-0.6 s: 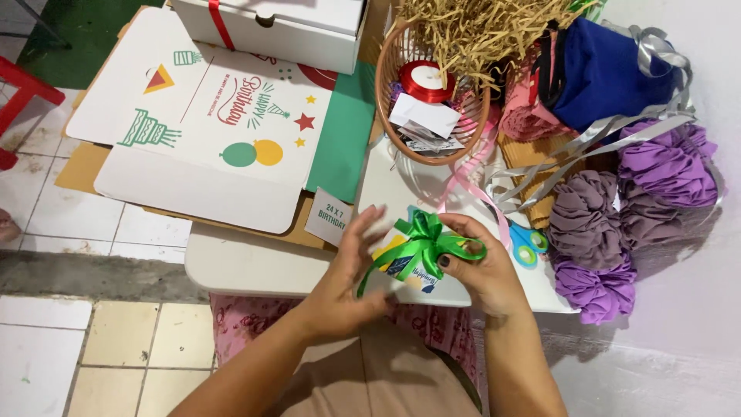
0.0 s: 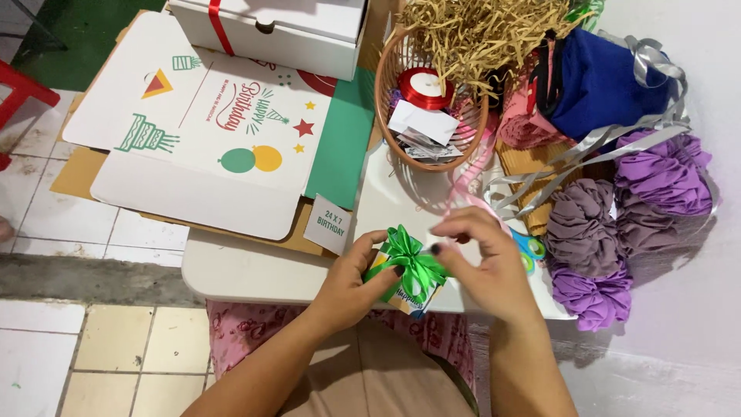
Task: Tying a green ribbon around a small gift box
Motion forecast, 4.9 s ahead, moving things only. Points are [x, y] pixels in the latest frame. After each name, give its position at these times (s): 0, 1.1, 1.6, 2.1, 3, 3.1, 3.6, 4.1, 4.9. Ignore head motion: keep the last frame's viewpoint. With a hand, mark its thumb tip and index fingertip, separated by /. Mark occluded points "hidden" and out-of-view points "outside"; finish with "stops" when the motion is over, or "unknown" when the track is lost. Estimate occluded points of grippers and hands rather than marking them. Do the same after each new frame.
small gift box with green ribbon bow: [406, 276] [413, 296] [415, 297] [415, 297] [412, 297] [412, 297] [405, 286] [407, 278] [400, 269]
left hand: [396, 269]/[395, 235] [401, 272]/[379, 213] [402, 266]/[389, 220] [400, 270]/[392, 221] [405, 270]/[408, 250] [404, 270]/[406, 251] [395, 257]/[384, 252] [390, 256]/[377, 247] [382, 254]/[377, 225]
right hand: [433, 250]/[434, 231] [396, 233]/[404, 246] [409, 253]/[406, 250] [417, 249]/[398, 246] [427, 241]/[412, 240] [425, 239]/[411, 235] [397, 251]/[410, 249] [412, 232]/[407, 233] [404, 258]/[407, 248]

